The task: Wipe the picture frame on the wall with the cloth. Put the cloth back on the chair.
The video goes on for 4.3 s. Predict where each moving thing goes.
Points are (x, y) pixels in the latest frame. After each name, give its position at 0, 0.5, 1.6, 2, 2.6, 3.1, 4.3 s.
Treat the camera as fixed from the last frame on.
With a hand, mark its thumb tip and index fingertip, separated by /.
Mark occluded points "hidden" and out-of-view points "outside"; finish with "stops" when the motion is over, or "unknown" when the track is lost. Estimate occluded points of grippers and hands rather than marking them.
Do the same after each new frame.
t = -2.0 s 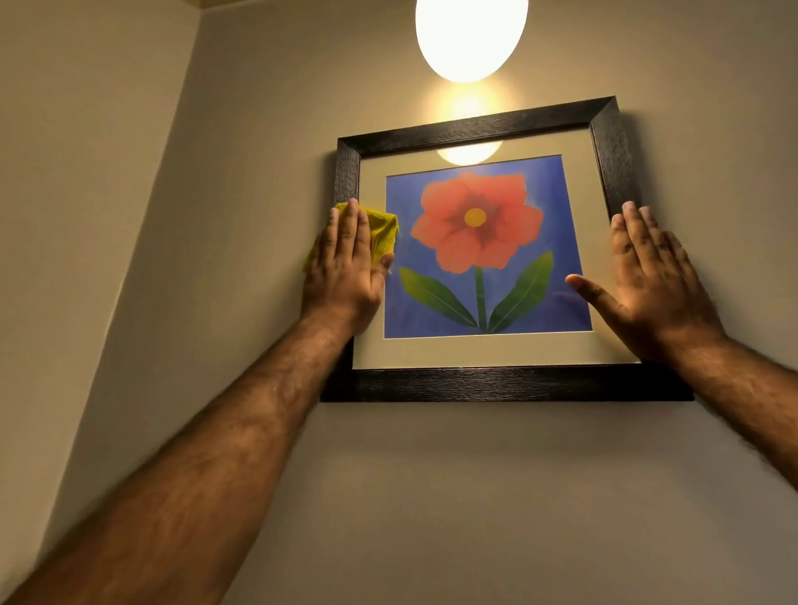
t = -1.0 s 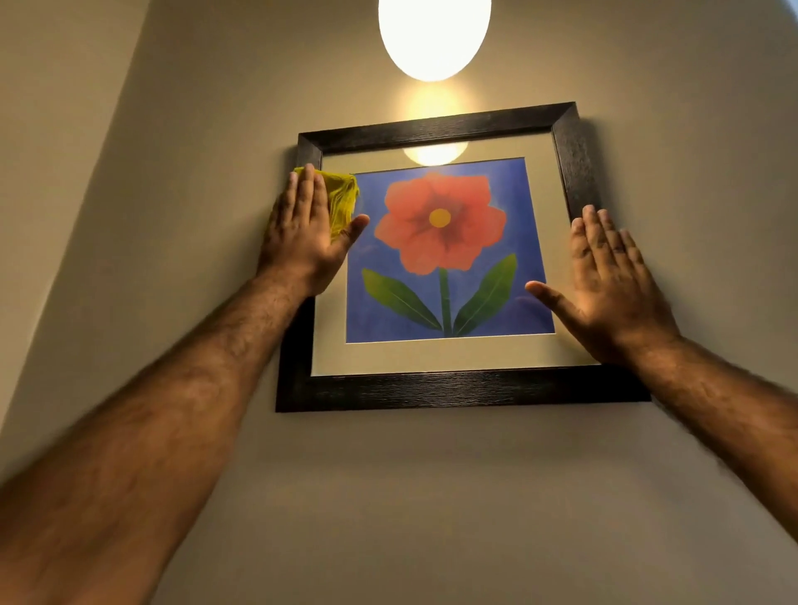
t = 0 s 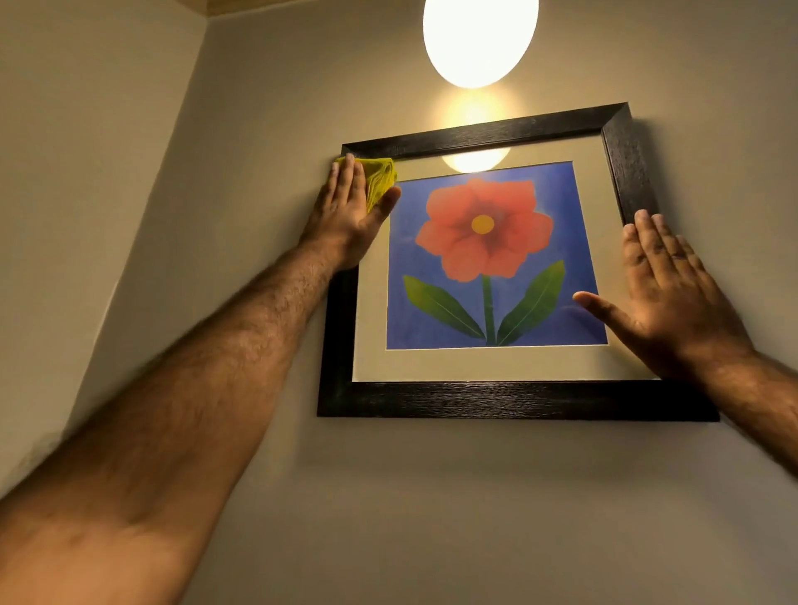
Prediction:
folded yellow cloth: (365, 185) (350, 377) (355, 262) (348, 263) (318, 271) outside hidden
left hand: (392, 196)/(352, 167) (386, 415)/(342, 347) (344, 253)/(346, 226) (346, 254)/(309, 277) (302, 257)/(282, 257) outside unknown
right hand: (585, 292)/(639, 223) (582, 293)/(640, 225) (582, 292)/(640, 225) (532, 272)/(586, 211) (321, 257)/(347, 268) (49, 440)/(68, 440) unknown

